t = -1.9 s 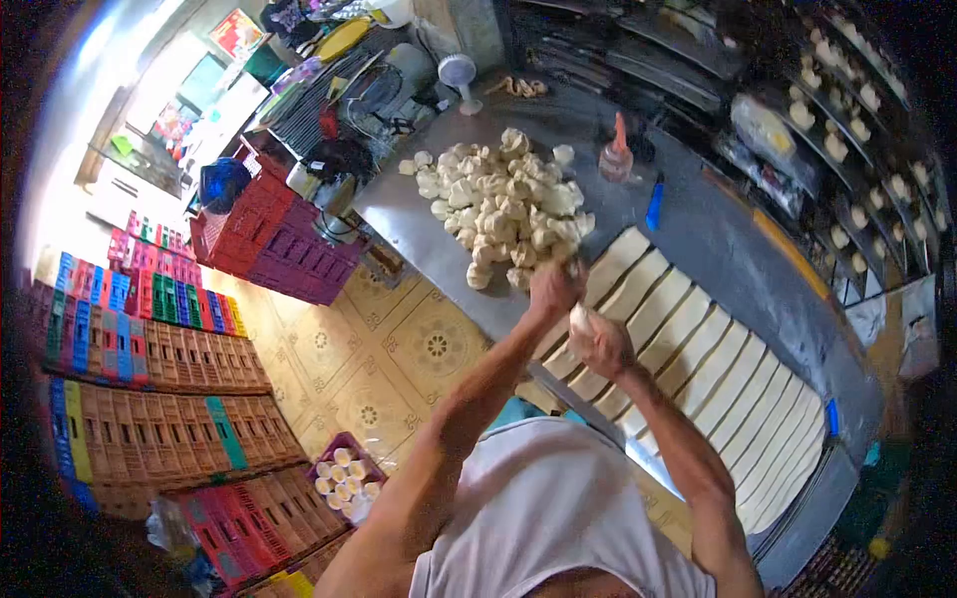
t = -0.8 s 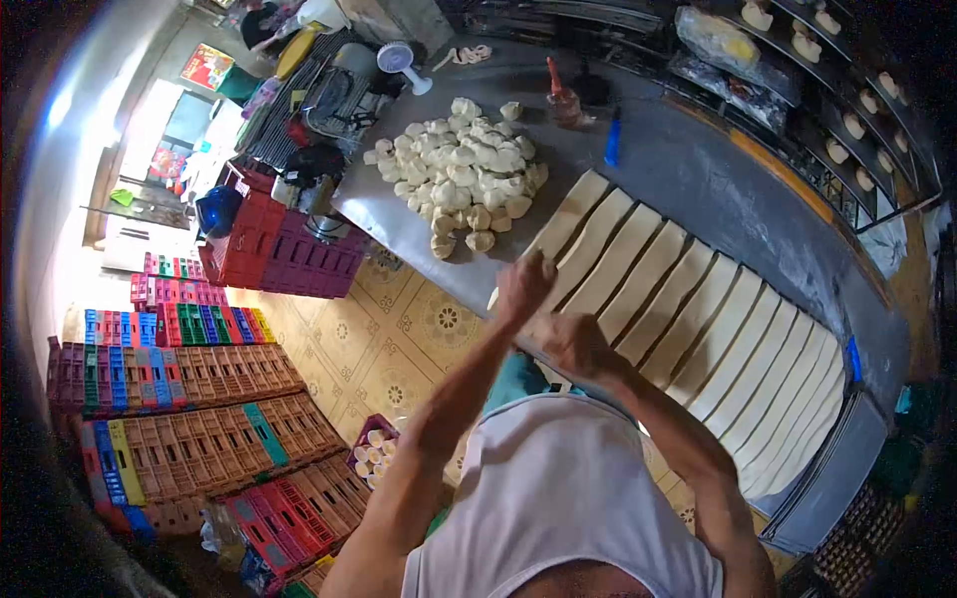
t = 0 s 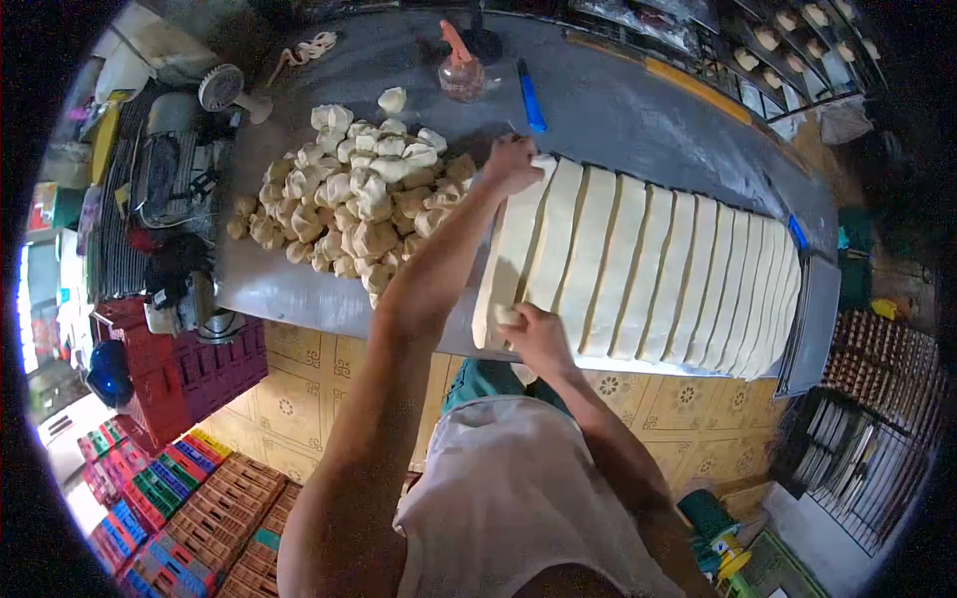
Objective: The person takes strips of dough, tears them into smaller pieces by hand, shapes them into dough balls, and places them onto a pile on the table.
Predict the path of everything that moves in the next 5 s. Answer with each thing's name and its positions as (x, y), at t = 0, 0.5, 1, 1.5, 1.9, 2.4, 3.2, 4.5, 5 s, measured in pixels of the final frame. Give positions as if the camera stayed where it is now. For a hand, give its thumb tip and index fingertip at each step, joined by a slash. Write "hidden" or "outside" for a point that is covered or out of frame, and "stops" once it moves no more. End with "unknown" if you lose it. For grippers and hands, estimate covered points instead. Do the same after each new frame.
long dough strip: (508, 251) (442, 303) (573, 341) (635, 324) (620, 316) (640, 320) (639, 344) (644, 333) (634, 346)
left hand: (537, 173)/(532, 152) (374, 353)/(358, 334) (461, 370)/(460, 364) (571, 338)/(553, 344) (537, 323)/(524, 325) (564, 345)/(550, 329) (527, 324)/(493, 307) (584, 340)/(571, 324) (535, 291)/(512, 281)
right hand: (500, 328)/(512, 317) (486, 302)/(506, 274) (623, 359)/(628, 340) (549, 362)/(549, 327) (555, 372)/(558, 359) (580, 356)/(571, 332) (557, 349)/(557, 326) (597, 348)/(597, 326) (580, 378)/(577, 368)

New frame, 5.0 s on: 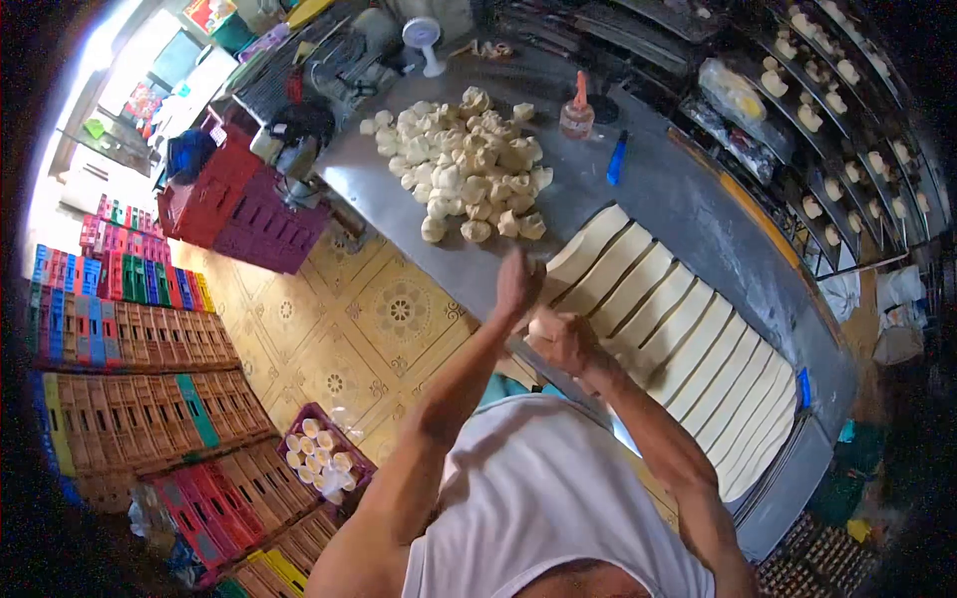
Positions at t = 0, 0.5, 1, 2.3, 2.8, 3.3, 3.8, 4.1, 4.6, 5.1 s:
long dough strip: (598, 347) (602, 355) (598, 355) (599, 366) (587, 360) (597, 365) (571, 351) (586, 359) (612, 376) (601, 362)
small dough ball: hidden hidden hidden (585, 299) (559, 180) stops
left hand: (543, 272)/(531, 254) (575, 333)/(578, 315) (587, 309)/(575, 312) (596, 299)/(586, 304) (570, 322)/(576, 298) (597, 320)/(590, 319) (575, 278)/(565, 264) (578, 327)/(576, 288) (603, 331)/(592, 327) (611, 320)/(598, 326)
right hand: (539, 339)/(541, 330) (575, 339)/(578, 312) (575, 330)/(581, 324) (588, 330)/(594, 318) (576, 331)/(577, 302) (579, 339)/(600, 296) (550, 356)/(549, 345) (578, 345)/(585, 314) (616, 357)/(621, 328) (590, 348)/(596, 342)

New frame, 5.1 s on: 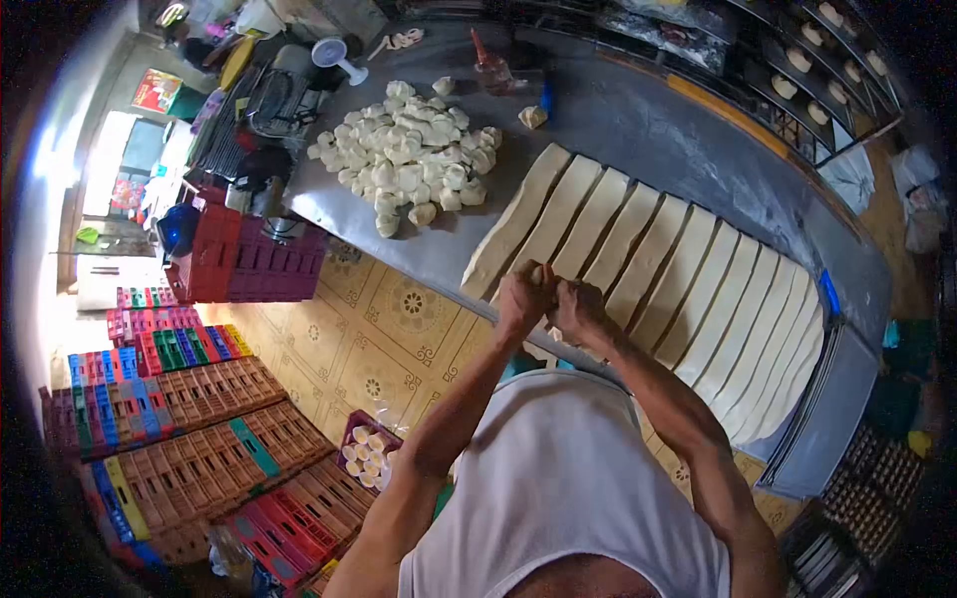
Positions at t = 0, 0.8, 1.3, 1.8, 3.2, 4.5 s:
long dough strip: (559, 311) (568, 317) (515, 271) (580, 285) hidden hidden
long dough strip: (514, 220) (514, 220) (514, 220) (514, 220) (514, 220) (487, 299)
small dough ball: (537, 275) (497, 180) (497, 180) (497, 180) hidden hidden
left hand: (551, 266)/(543, 275) (559, 318)/(567, 308) (518, 250)/(527, 254) (587, 275)/(587, 277) (484, 182)/(489, 164) (417, 285)/(412, 267)
right hand: (548, 299)/(556, 291) (575, 356)/(605, 343) (521, 273)/(529, 265) (590, 295)/(596, 280) (523, 254)/(533, 257) (504, 320)/(508, 298)

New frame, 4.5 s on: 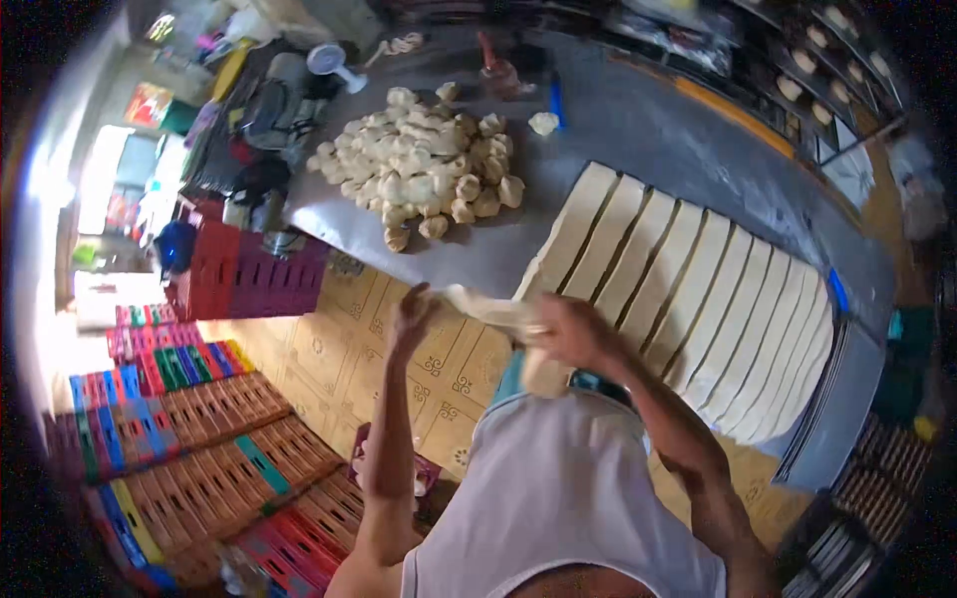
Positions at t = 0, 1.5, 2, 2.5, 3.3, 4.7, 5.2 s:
long dough strip: (516, 318) (623, 300) (625, 302) (632, 313) (625, 328) (606, 330) (593, 311)
left hand: (433, 302)/(427, 284) (543, 310)/(536, 295) (546, 280)/(541, 293) (554, 311)/(548, 277) (522, 252)/(490, 219) (581, 313)/(575, 296) (563, 275)/(554, 281)
right hand: (535, 340)/(538, 317) (547, 324)/(541, 291) (558, 317)/(564, 314) (544, 319)/(533, 295) (537, 305)/(538, 281) (582, 318)/(583, 294) (569, 313)/(577, 309)

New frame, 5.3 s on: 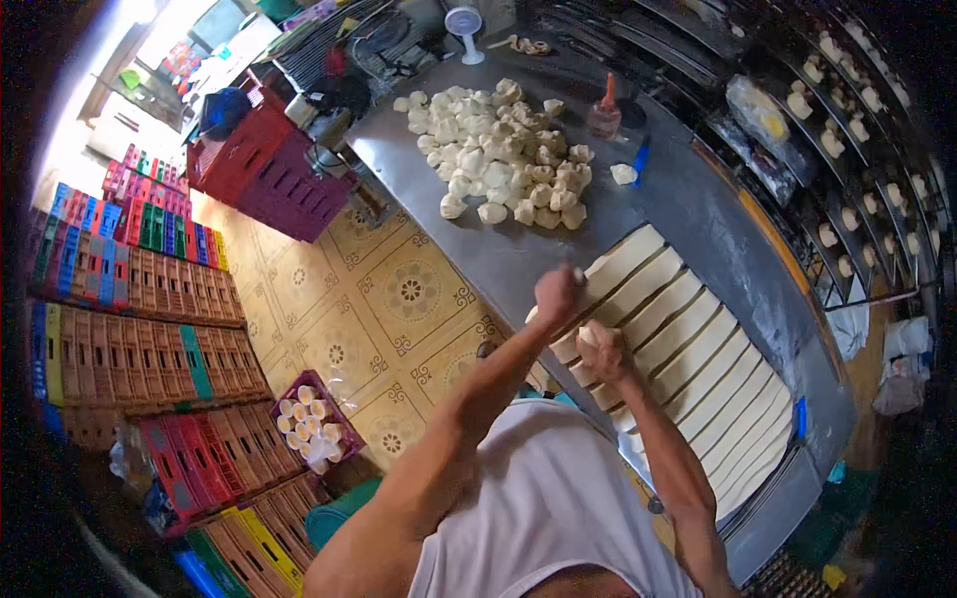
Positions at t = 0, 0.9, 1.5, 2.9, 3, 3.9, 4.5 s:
long dough strip: (592, 339) (596, 332) (594, 313) (570, 349) (583, 344) (563, 326) hidden
left hand: (580, 283)/(570, 272) (605, 327)/(594, 324) (563, 281)/(549, 234) (583, 356)/(584, 340) (582, 350)/(579, 342) (571, 239)/(551, 205) (640, 247)/(639, 229)
right hand: (576, 340)/(587, 341) (585, 335)/(592, 319) (582, 315)/(602, 286) (564, 366)/(572, 331) (572, 366)/(586, 324) (549, 345)/(559, 333) (616, 347)/(636, 333)

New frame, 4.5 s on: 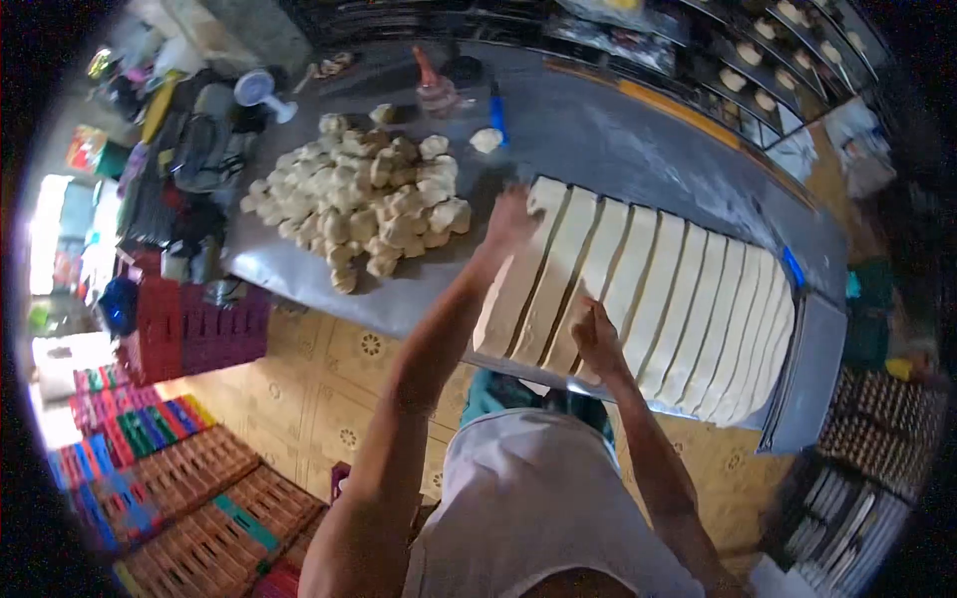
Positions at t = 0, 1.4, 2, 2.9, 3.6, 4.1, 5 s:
long dough strip: (517, 266) (559, 338) (588, 341) (601, 341) (625, 350) (616, 375) (616, 365)
small dough ball: hidden hidden (500, 363) (405, 292) stops
left hand: (542, 210)/(532, 191) (484, 360)/(480, 358) (502, 356)/(497, 366) (510, 355)/(507, 358) (546, 369)/(536, 352) (491, 325)/(478, 323) (509, 325)/(492, 321)
right hand: (572, 329)/(584, 303) (615, 337)/(622, 306) (518, 385)/(528, 377) (524, 361)/(520, 354) (545, 378)/(535, 353) (529, 424)/(532, 408) (541, 394)/(539, 383)

